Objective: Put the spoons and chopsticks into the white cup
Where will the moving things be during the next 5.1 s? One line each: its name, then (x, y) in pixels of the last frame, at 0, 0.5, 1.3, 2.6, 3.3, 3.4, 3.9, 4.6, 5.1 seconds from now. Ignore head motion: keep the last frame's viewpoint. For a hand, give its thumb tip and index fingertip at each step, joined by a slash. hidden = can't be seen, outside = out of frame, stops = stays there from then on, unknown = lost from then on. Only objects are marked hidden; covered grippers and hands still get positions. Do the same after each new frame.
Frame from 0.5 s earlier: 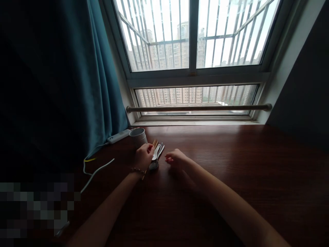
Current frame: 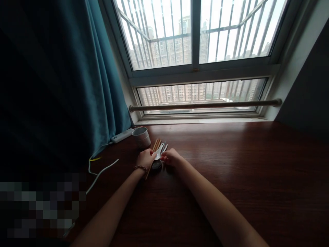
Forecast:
white ceramic spoon: (158, 152) (161, 152) (187, 149) (221, 154) (221, 158) stops
large metal spoon: (159, 160) (172, 158) (203, 153) (231, 160) stops
slender metal spoon: (163, 150) (175, 149) (201, 149) (227, 154) stops
pair of wooden chopsticks: (152, 154) (152, 154) (152, 154) (152, 154) (152, 154) (152, 154) (161, 157) (200, 164) (202, 167)
pair of wooden chopsticks: (153, 154) (153, 154) (153, 154) (153, 154) (153, 154) (154, 155) (162, 157) (202, 165) (205, 165)
pair of wooden chopsticks: (154, 154) (154, 154) (154, 154) (154, 154) (154, 154) (155, 155) (162, 158) (205, 165) (209, 165)
left hand: (157, 154)/(154, 156) (157, 154)/(154, 155) (182, 151)/(180, 154) (214, 157)/(211, 152) (163, 146)/(160, 146) (158, 149)/(155, 148) (165, 152)/(165, 148) (201, 152)/(200, 155) (184, 140)/(184, 140)

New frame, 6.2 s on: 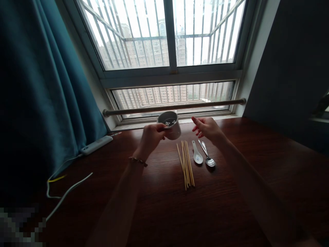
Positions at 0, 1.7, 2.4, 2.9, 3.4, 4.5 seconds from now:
white cup: (169, 125) (218, 138) stops
white ceramic spoon: (197, 154) (197, 154) (197, 154) (193, 148) (196, 136) (221, 132)
left hand: (170, 131)/(169, 132) (188, 156)/(183, 159) (192, 153)/(191, 152) (195, 146)/(198, 146) (200, 145)/(195, 137) (202, 149)/(199, 142)
right hand: (191, 118)/(191, 126) (226, 129)/(232, 128) (192, 149)/(195, 145) (190, 141)/(192, 143) (197, 128)/(199, 127) (222, 128)/(225, 127)

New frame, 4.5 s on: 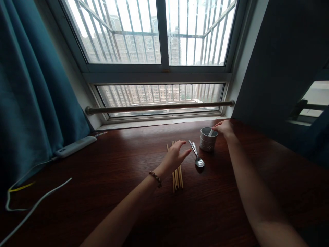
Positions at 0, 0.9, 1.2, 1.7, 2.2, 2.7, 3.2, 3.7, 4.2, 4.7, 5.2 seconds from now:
large metal spoon: (197, 157) (197, 157) (197, 157) (197, 157) (197, 157) (197, 157) (197, 157) (197, 157) (197, 157) (197, 159) (183, 158)
slender metal spoon: (195, 152) (195, 152) (195, 152) (195, 152) (195, 152) (195, 152) (195, 152) (195, 152) (195, 152) (192, 147) (178, 149)
left hand: (191, 150)/(188, 143) (192, 151)/(189, 144) (192, 151)/(188, 144) (192, 152)/(188, 144) (192, 152)/(188, 145) (192, 152)/(188, 145) (192, 153)/(188, 145) (192, 153)/(188, 145) (192, 154)/(188, 146) (187, 153)/(187, 152) (178, 143)/(178, 148)
right hand: (212, 129)/(214, 128) (214, 128)/(215, 126) (214, 127)/(216, 126) (211, 127)/(214, 125) (203, 130)/(205, 130) (204, 132)/(204, 131) (211, 127)/(212, 126) (213, 127)/(213, 125) (207, 121)/(208, 120) (192, 150)/(192, 147) (180, 154)/(182, 155)

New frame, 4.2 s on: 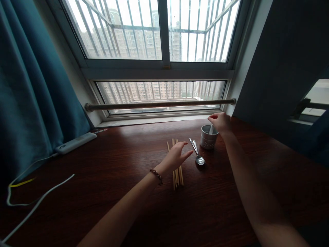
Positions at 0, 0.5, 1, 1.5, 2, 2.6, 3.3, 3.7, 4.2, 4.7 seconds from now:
large metal spoon: (198, 155) (198, 157) (184, 156) (180, 150) (217, 114) (209, 124) hidden hidden (209, 124) (209, 124)
slender metal spoon: (195, 150) (193, 145) (179, 147) (175, 145) (177, 142) (178, 142) (181, 143) (186, 132) (216, 116) (208, 122)
left hand: (193, 152)/(189, 144) (188, 151)/(188, 150) (179, 141)/(178, 146) (175, 137)/(175, 139) (175, 133)/(177, 133) (175, 134)/(178, 133) (179, 135)/(183, 135) (184, 136)/(184, 130) (186, 140)/(184, 145) (184, 142)/(183, 146)
right hand: (208, 119)/(209, 118) (193, 148)/(193, 145) (181, 152)/(182, 153) (176, 145)/(177, 146) (216, 112)/(217, 114) (207, 126)/(210, 126) (193, 121)/(194, 122) (186, 124)/(187, 125) (219, 106)/(217, 108) (206, 122)/(206, 123)

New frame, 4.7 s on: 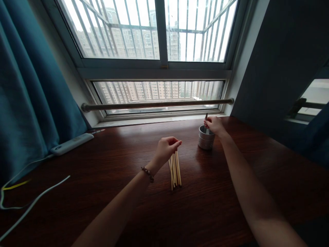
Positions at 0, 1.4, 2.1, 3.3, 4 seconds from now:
pair of wooden chopsticks: (171, 167) (165, 162) (176, 139) (218, 123) (223, 124)
pair of wooden chopsticks: (174, 165) (174, 165) (174, 165) (174, 162) (168, 152)
left hand: (182, 142)/(181, 146) (168, 151)/(165, 155) (178, 133)/(180, 133) (174, 152)/(170, 154) (172, 148)/(168, 149)
right hand: (204, 121)/(204, 123) (172, 149)/(173, 151) (177, 126)/(175, 125) (216, 124)/(217, 122) (222, 111)/(228, 108)

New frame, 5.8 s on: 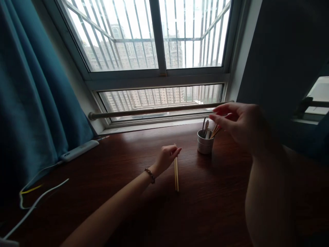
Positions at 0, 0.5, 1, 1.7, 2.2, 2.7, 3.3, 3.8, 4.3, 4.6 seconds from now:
pair of wooden chopsticks: (176, 172) (176, 172) (172, 171) (162, 162) (160, 156) (157, 151) stops
left hand: (181, 151)/(178, 157) (171, 164)/(166, 175) (169, 162)/(169, 169) (166, 158)/(170, 161) (167, 158)/(168, 160) (164, 158)/(166, 155) (164, 157)/(166, 150) (165, 159)/(167, 152) stops
right hand: (209, 116)/(214, 113) (171, 160)/(175, 155) (172, 160)/(176, 157) (165, 151)/(167, 153) (163, 151)/(164, 151) (162, 150)/(162, 148) (161, 150)/(158, 148) (160, 152)/(160, 150) stops

